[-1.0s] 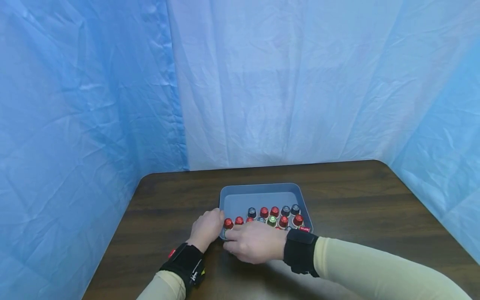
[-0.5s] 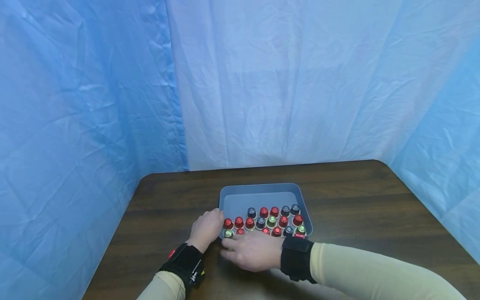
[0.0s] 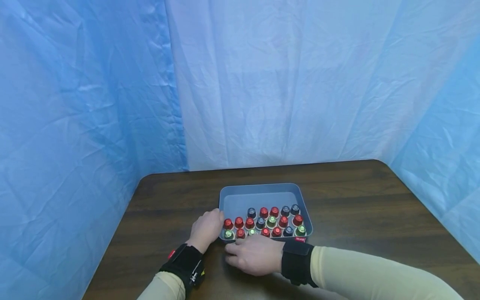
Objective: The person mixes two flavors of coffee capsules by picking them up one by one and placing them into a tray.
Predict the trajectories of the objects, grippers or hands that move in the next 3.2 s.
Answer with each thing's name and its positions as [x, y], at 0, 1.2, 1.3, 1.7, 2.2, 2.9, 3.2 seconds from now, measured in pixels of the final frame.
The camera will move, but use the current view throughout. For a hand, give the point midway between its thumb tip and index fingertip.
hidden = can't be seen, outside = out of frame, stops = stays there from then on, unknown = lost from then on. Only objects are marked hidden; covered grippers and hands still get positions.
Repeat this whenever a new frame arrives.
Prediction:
right hand: [229, 265] [235, 265] [235, 265] [236, 265] [238, 264] [238, 263] [237, 259]

